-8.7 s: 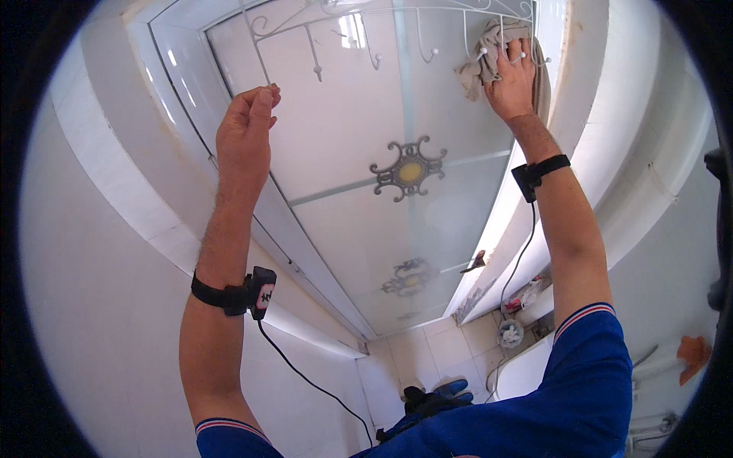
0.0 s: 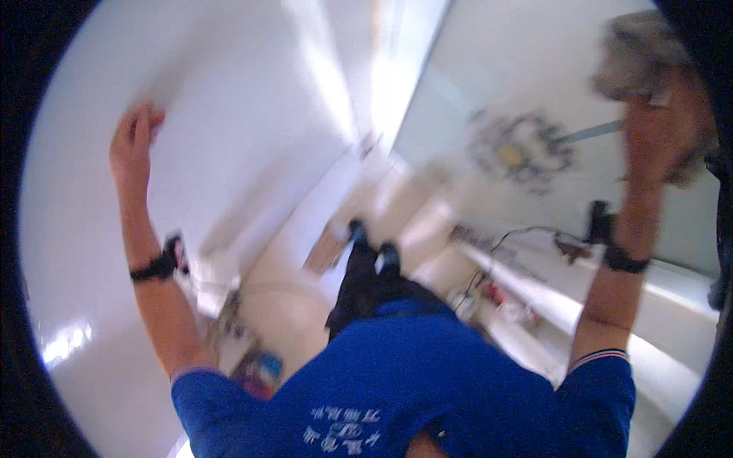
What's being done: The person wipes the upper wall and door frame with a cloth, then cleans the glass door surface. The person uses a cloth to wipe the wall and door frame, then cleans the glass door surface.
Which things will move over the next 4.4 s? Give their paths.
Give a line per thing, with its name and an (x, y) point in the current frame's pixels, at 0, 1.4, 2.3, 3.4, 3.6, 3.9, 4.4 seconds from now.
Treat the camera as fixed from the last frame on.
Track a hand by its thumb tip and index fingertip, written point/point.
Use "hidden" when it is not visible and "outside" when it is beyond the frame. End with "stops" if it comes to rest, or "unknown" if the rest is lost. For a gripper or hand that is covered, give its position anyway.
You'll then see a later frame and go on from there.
grey-beige cloth: (647, 69) (660, 130) hidden hidden hidden hidden hidden
right hand: (619, 59)/(633, 43) (631, 138)/(645, 122) unknown

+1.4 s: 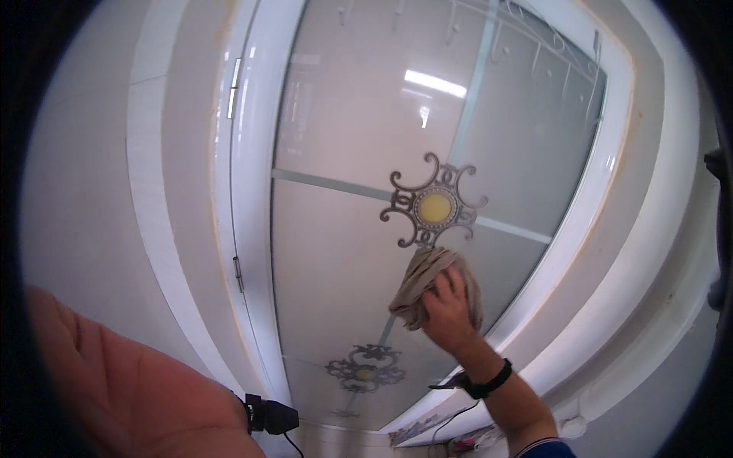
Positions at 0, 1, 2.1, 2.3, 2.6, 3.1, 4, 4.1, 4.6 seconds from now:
grey-beige cloth: (435, 286) (551, 151) (553, 162) (541, 144) (495, 144) (322, 99) (292, 153) (301, 152) (393, 181)
left hand: (134, 419)/(41, 299) (259, 341)/(258, 324) (286, 379)/(286, 368) (287, 384)/(287, 373) (280, 387)/(280, 378) (259, 367)/(259, 357) (259, 197)/(242, 153) (276, 180)/(260, 138) (385, 233)/(374, 186)
right hand: (424, 310)/(423, 296) (540, 158)/(552, 128) (536, 168)/(551, 138) (527, 151)/(544, 122) (477, 155)/(490, 115) (313, 125)/(305, 91) (270, 189)/(260, 159) (282, 188)/(275, 156) (387, 210)/(375, 176)

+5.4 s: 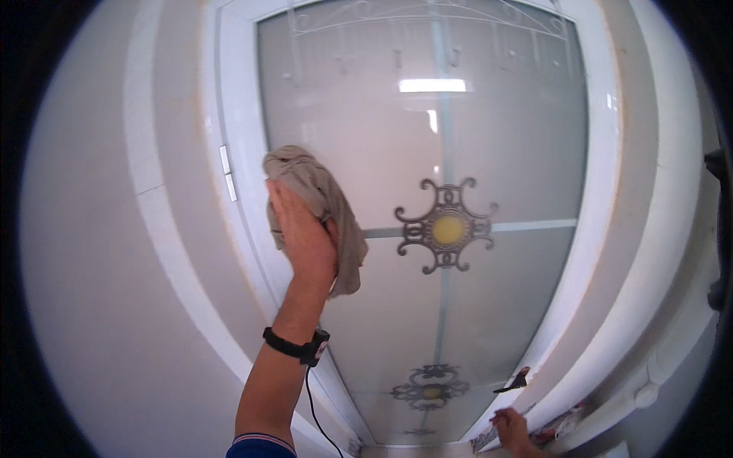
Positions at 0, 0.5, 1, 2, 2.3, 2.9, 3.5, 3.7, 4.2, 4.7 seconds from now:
grey-beige cloth: (316, 212) (505, 195) (562, 189) (315, 229) (327, 250) (512, 236) (547, 236) (498, 227) (340, 232) (270, 190)
left hand: (323, 217)/(286, 181) (505, 209)/(512, 167) (566, 199)/(585, 162) (320, 241)/(306, 208) (336, 260)/(316, 228) (512, 246)/(520, 214) (551, 238)/(562, 215) (495, 229)/(504, 202) (340, 242)/(333, 207) (268, 191)/(250, 158)
right hand: (500, 416)/(494, 416) outside outside outside outside outside unknown

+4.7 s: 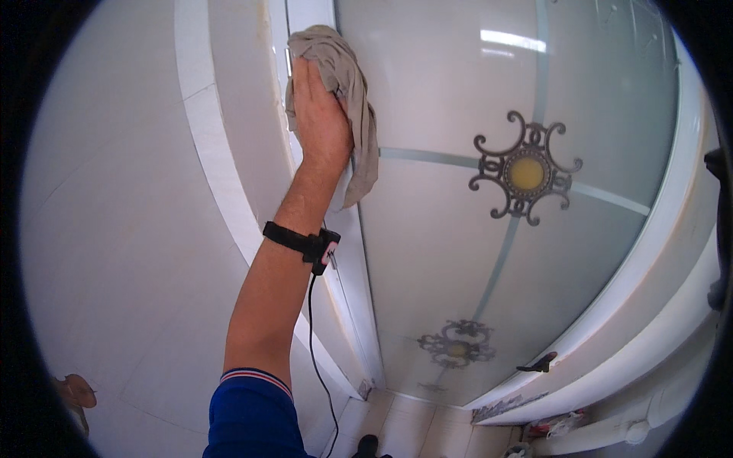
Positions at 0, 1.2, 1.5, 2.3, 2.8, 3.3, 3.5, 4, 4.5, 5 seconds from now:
grey-beige cloth: (334, 101) (576, 212) (618, 228) (617, 254) (593, 295) (623, 228) (598, 278) (548, 230) (386, 219) (368, 219)
left hand: (331, 102)/(315, 65) (575, 221)/(588, 182) (616, 233)/(634, 204) (617, 258)/(631, 241) (595, 302)/(608, 293) (621, 231)/(630, 210) (596, 282)/(610, 265) (539, 247)/(553, 214) (384, 213)/(368, 184) (369, 208)/(351, 177)

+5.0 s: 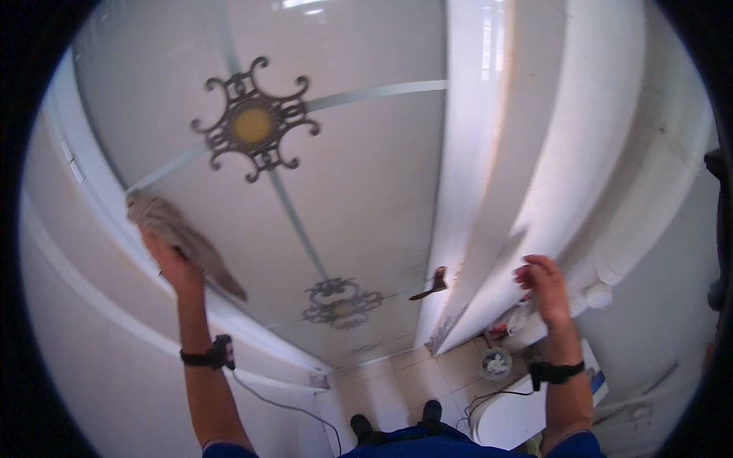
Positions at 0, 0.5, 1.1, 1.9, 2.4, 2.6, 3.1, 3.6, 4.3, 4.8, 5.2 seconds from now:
grey-beige cloth: (181, 238) (196, 245) (222, 232) (397, 178) (378, 178) (273, 202) (161, 268) (194, 259) (364, 200) (442, 185) (336, 225)
left hand: (175, 228)/(152, 210) (182, 238)/(164, 222) (228, 227)/(204, 213) (407, 187)/(395, 166) (380, 188)/(372, 167) (276, 213)/(262, 192) (161, 273)/(144, 260) (195, 255)/(176, 248) (365, 215)/(355, 193) (429, 201)/(431, 184) (328, 241)/(320, 223)
right hand: (531, 267)/(522, 261) (476, 254)/(467, 254) (442, 321)/(435, 320) (448, 324)/(444, 329) (458, 345)/(453, 347) (449, 356)/(444, 358) (414, 381)/(412, 376) (422, 385)/(422, 383) (437, 379)/(436, 376) (463, 374)/(462, 373) (450, 372)/(449, 368)

